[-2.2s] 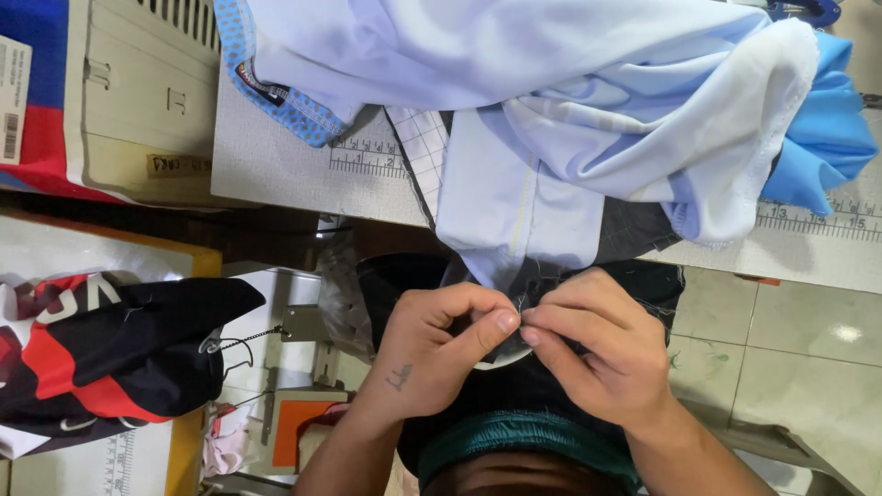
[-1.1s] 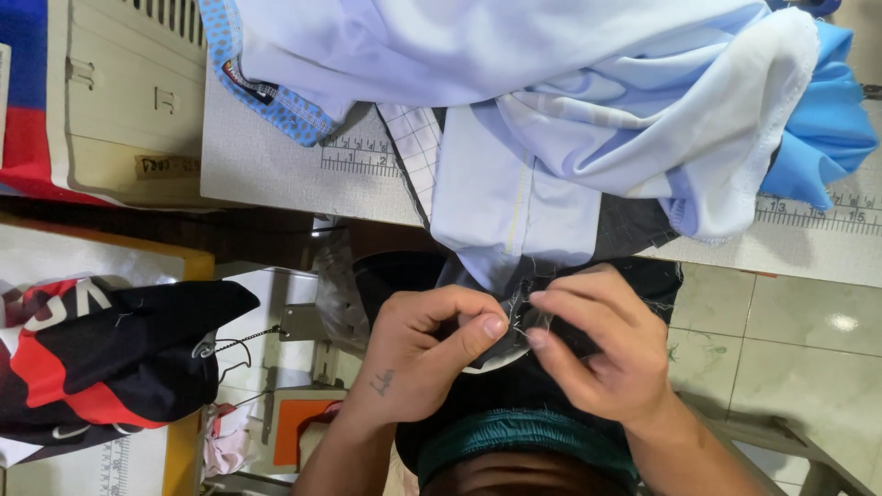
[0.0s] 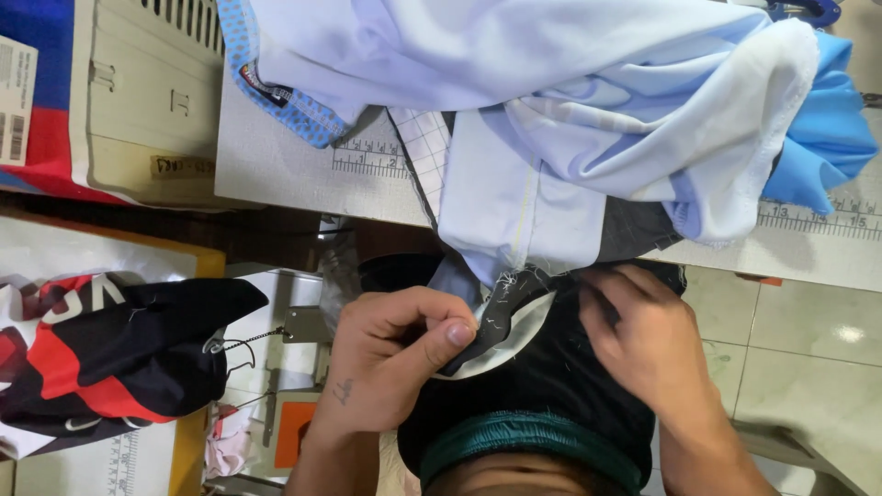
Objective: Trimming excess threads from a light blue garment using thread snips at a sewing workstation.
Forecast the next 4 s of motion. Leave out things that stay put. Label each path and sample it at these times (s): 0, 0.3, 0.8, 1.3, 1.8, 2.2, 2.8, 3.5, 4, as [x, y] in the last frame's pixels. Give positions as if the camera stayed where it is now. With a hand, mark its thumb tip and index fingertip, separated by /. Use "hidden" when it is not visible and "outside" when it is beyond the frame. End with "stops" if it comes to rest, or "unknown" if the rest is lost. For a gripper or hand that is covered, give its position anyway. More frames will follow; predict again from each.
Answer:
left hand: [469, 324]/[471, 337] [497, 339]/[497, 352] [494, 341]/[494, 353] [502, 351]/[502, 361] [483, 349]/[487, 360] [448, 347]/[450, 360] [469, 369]/[470, 377] [495, 432]/[499, 429] [477, 440]/[483, 435]
right hand: [588, 302]/[588, 283] [519, 330]/[519, 317] [531, 331]/[532, 324] [523, 338]/[527, 335] [562, 303]/[561, 305] [629, 301]/[630, 300] [572, 337]/[580, 302] [532, 377]/[500, 333] [543, 352]/[541, 349]

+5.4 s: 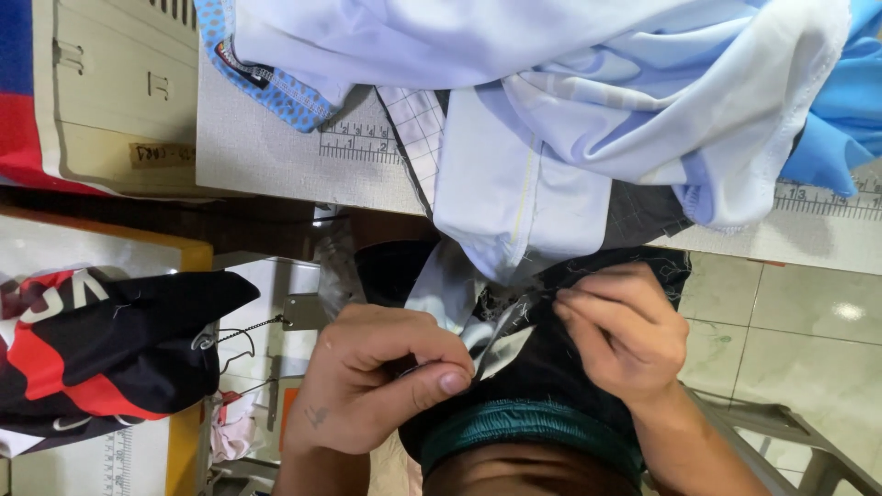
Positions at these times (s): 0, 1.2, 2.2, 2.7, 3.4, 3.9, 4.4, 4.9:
left hand: [467, 371]/[467, 379] [469, 371]/[468, 381] [477, 376]/[474, 388] [480, 384]/[477, 392] [473, 379]/[470, 387] stops
right hand: [559, 298]/[562, 296] [545, 291]/[547, 289] [521, 308]/[523, 305] [517, 318]/[514, 304] [520, 325]/[521, 309] [539, 302]/[537, 291] [533, 301]/[529, 307] [535, 295]/[532, 284]

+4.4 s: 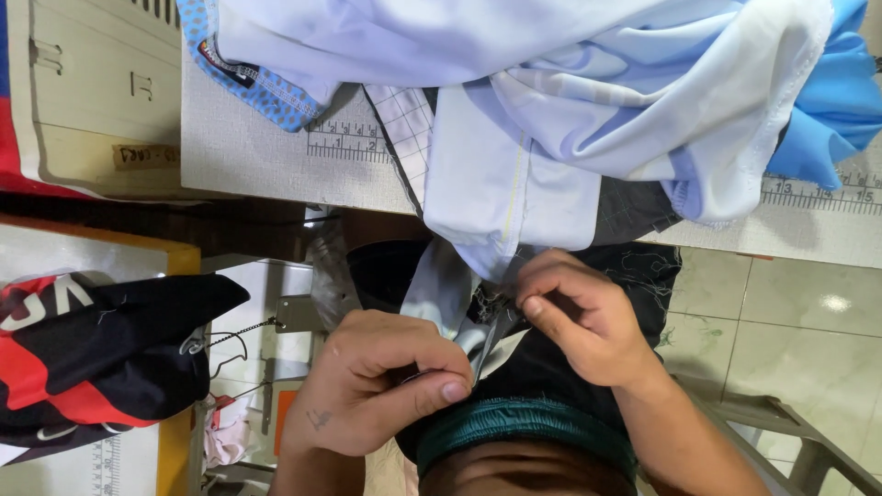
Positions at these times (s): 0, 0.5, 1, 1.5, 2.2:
left hand: [468, 380]/[465, 389] [468, 376]/[466, 385] [469, 379]/[466, 388] [432, 324]/[437, 342] [469, 311]/[480, 311]
right hand: [526, 300]/[522, 306] [528, 294]/[525, 283] [521, 320]/[525, 317] [528, 319]/[532, 309] [562, 314]/[573, 294]

